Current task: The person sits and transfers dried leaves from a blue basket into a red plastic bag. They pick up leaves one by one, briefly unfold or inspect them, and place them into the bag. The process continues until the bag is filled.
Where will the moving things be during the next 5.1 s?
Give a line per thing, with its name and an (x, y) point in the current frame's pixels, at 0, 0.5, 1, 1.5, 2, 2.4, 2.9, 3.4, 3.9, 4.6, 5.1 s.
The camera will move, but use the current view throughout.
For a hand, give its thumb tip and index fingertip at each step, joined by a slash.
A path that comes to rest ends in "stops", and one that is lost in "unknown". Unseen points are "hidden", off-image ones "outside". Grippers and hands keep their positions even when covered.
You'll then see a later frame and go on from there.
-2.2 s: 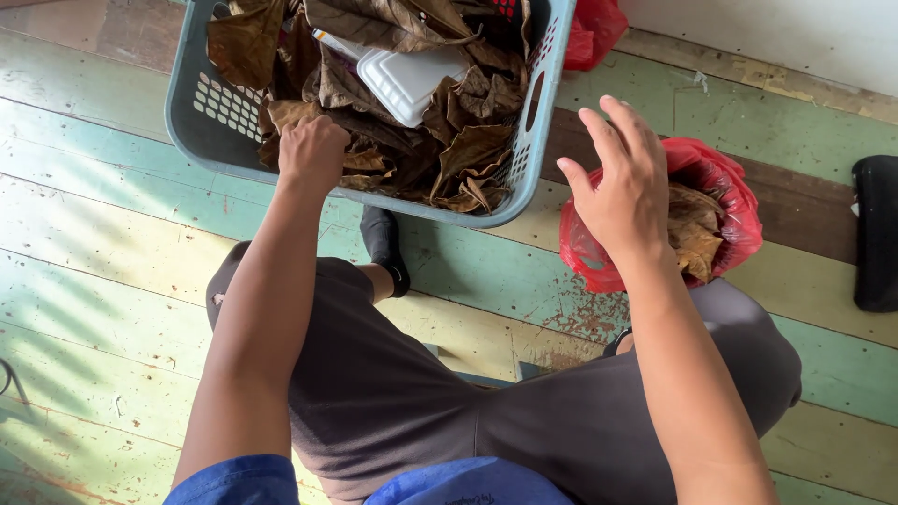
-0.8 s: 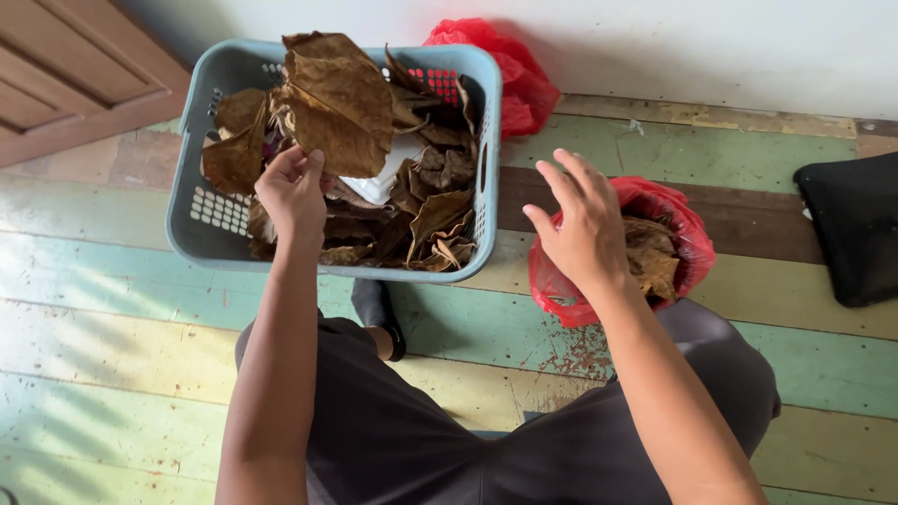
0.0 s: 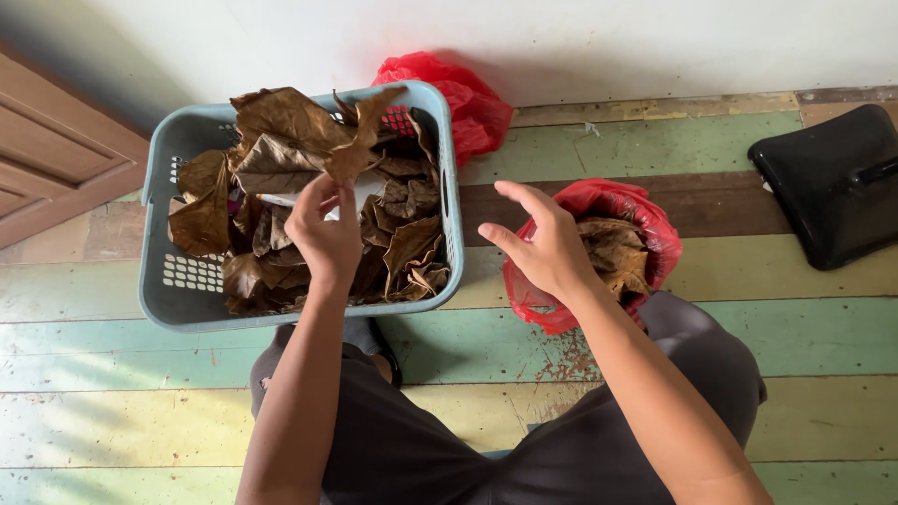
broad golden-brown dried leaf: (359, 133) (476, 178) (503, 165) (495, 178) (495, 183) (494, 187) (501, 187) (499, 188) (493, 191) (498, 198) (501, 208)
left hand: (344, 181)/(342, 173) (437, 213)/(449, 204) (426, 198)/(424, 166) (474, 195)/(468, 190) (480, 191)/(470, 193) (481, 192)/(468, 195) (477, 194)/(471, 197) (476, 191)/(467, 196) (473, 193)/(461, 200) (475, 191)/(464, 199) (478, 198)/(468, 204)
right hand: (480, 229)/(495, 186) (547, 173)/(503, 185) (535, 195)/(541, 177) (516, 195)/(525, 183) (519, 207)/(528, 200) (524, 210)/(531, 206) (525, 200)/(529, 208) (523, 199)/(536, 228) (529, 211)/(550, 239) (522, 211)/(537, 225) (515, 222)/(536, 225)

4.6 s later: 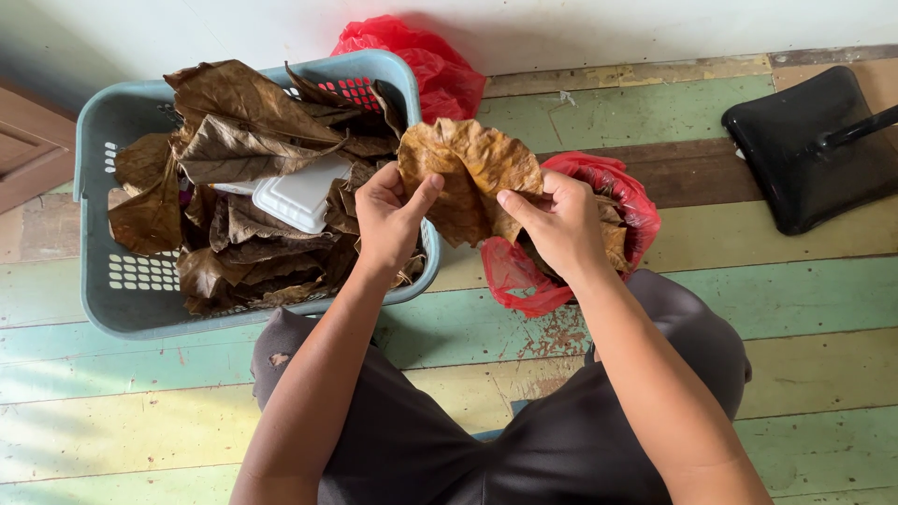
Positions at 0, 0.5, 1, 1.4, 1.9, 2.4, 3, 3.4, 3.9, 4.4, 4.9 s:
broad golden-brown dried leaf: (470, 177) (473, 188) (479, 206) (481, 212) (482, 216) (480, 211) (472, 198) (465, 190) (460, 176) (456, 171) (452, 168)
left hand: (445, 169)/(434, 179) (448, 177)/(438, 184) (460, 197)/(446, 197) (464, 201)/(450, 201) (467, 204)/(454, 202) (461, 200)/(447, 199) (451, 184)/(436, 188) (443, 179)/(432, 185) (436, 170)/(425, 176) (428, 168)/(420, 174) (423, 167)/(414, 170)
right hand: (496, 190)/(512, 205) (488, 203)/(511, 204) (488, 202)/(517, 206) (493, 204)/(510, 178) (499, 197)/(503, 180) (511, 184)/(515, 165) (519, 179)/(523, 167) (506, 187)/(511, 174) (488, 199)/(498, 179) (482, 206)/(490, 187) (490, 209)/(497, 193)

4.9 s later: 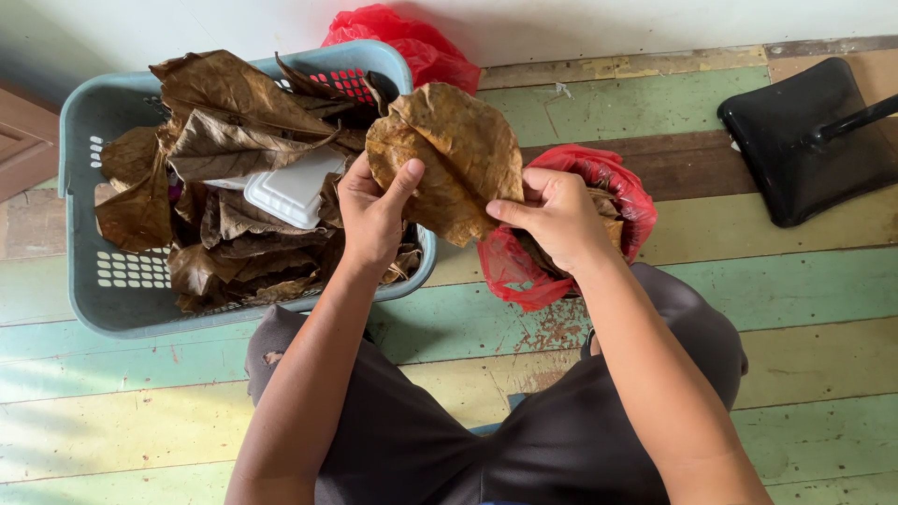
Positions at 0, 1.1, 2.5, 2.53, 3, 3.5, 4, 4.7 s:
broad golden-brown dried leaf: (446, 161) (463, 177) (462, 181) (462, 178) (464, 175) (472, 162) (484, 154) (486, 150)
left hand: (417, 160)/(408, 164) (431, 167)/(423, 165) (412, 160)/(389, 135) (416, 162)/(395, 138) (429, 173)/(417, 169) (450, 182)/(440, 177) (457, 195)/(447, 183) (428, 169)/(434, 167)
right hand: (486, 203)/(493, 186) (499, 193)/(515, 199) (501, 194)/(505, 183) (500, 192)/(505, 181) (494, 192)/(502, 178) (497, 188)/(511, 177) (503, 174)/(515, 166) (505, 176)/(517, 162)

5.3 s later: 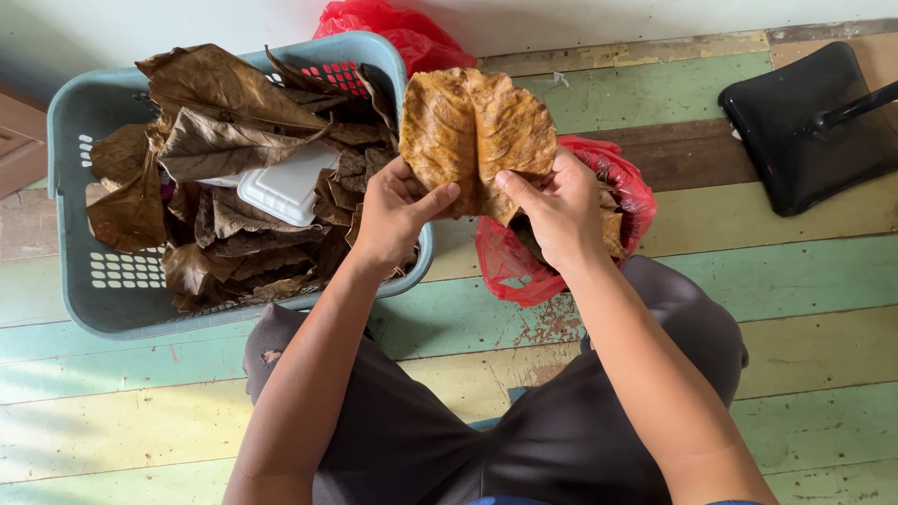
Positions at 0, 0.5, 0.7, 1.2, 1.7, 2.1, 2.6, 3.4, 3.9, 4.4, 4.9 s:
broad golden-brown dried leaf: (476, 143) (473, 139) (469, 143) (467, 152) (494, 134) (581, 113) (654, 131) (605, 156) (582, 187) (570, 212) (563, 207)
left hand: (461, 180)/(450, 168) (455, 175)/(442, 164) (449, 170)/(437, 162) (452, 173)/(438, 160) (451, 182)/(430, 153) (407, 176)/(396, 163) (375, 194)/(367, 178) (379, 224)/(378, 208) (373, 231)/(373, 212) stops
right hand: (493, 167)/(507, 151) (487, 176)/(499, 156) (482, 184)/(498, 164) (478, 196)/(489, 174) (515, 165)/(530, 161) (594, 147)/(594, 158) (676, 167)/(649, 146) (649, 181)/(619, 163) (615, 205)/(583, 188) (595, 249)/(564, 231) (571, 262)/(539, 243)

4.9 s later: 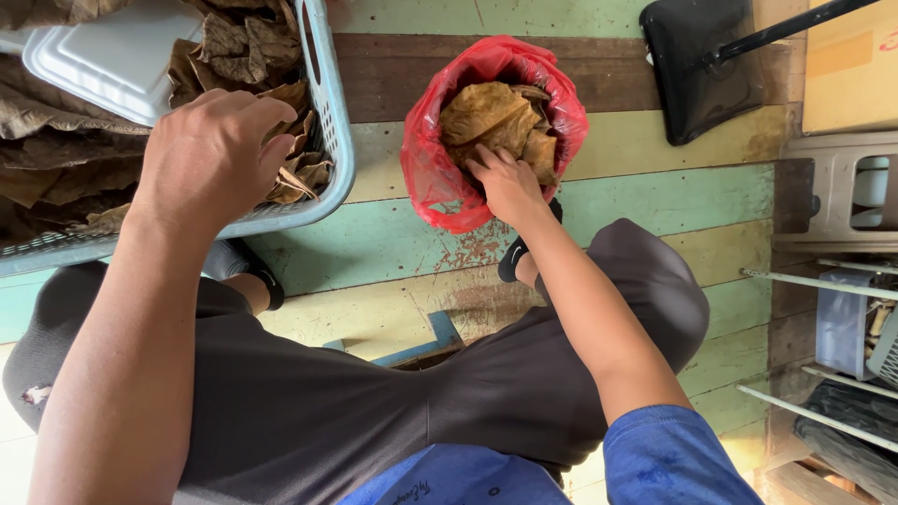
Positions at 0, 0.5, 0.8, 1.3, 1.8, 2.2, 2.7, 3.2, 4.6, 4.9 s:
curled dark brown dried leaf: (289, 101) (289, 101) (289, 101) (289, 101) (289, 101) (289, 101) (275, 118) outside outside outside
left hand: (282, 143)/(282, 117) (222, 117)/(216, 154) (242, 125)/(235, 123) (201, 108)/(205, 108) (198, 161)/(238, 132) (242, 179)/(251, 144) (241, 157)/(238, 149) (227, 70)/(214, 30) (400, 76)/(365, 44) (411, 82)/(390, 53)
right hand: (500, 182)/(468, 161) (499, 161)/(485, 171) (477, 124)/(471, 131) (428, 115)/(421, 94) (382, 114)/(373, 70) (397, 119)/(380, 78) (419, 124)/(405, 85) (429, 115)/(422, 69) (422, 98)/(428, 71) (432, 86)/(441, 69)

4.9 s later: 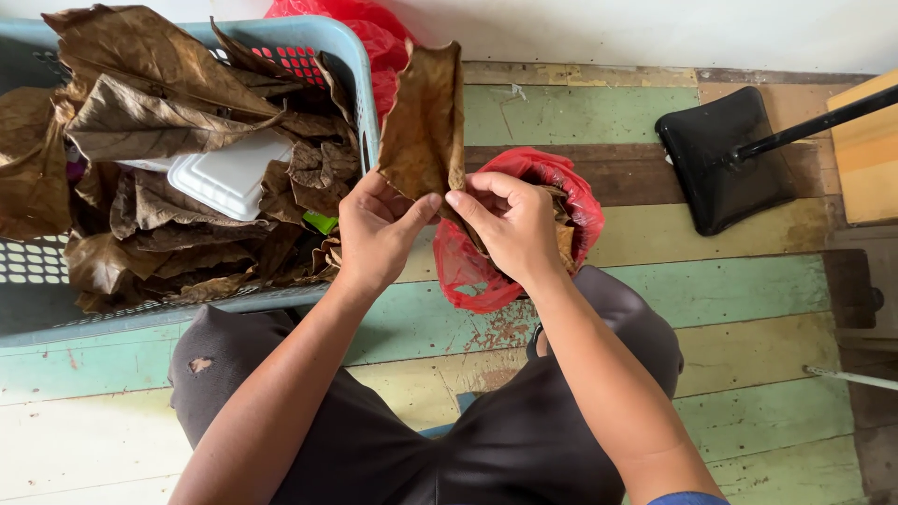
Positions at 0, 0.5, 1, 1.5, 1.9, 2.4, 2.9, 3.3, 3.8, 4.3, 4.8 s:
curled dark brown dried leaf: (424, 126) (429, 141) (439, 157) (456, 159) (456, 160) (458, 162) (457, 163) (457, 164) (472, 180) stops
left hand: (439, 192)/(424, 172) (433, 193)/(430, 185) (427, 205)/(426, 200) (438, 205)/(435, 190) (435, 205)/(429, 183) (431, 201)/(425, 185) (432, 206)/(426, 195) (437, 206)/(431, 195) (453, 221)/(444, 200) stops
right hand: (455, 195)/(462, 182) (462, 188)/(462, 188) (450, 192)/(471, 190) (458, 192)/(465, 208) (467, 193)/(467, 209) (481, 193)/(477, 186) (488, 188)/(482, 158) (490, 185)/(482, 175) (488, 168)/(509, 148) (503, 170)/(501, 160) (507, 170)/(504, 160)

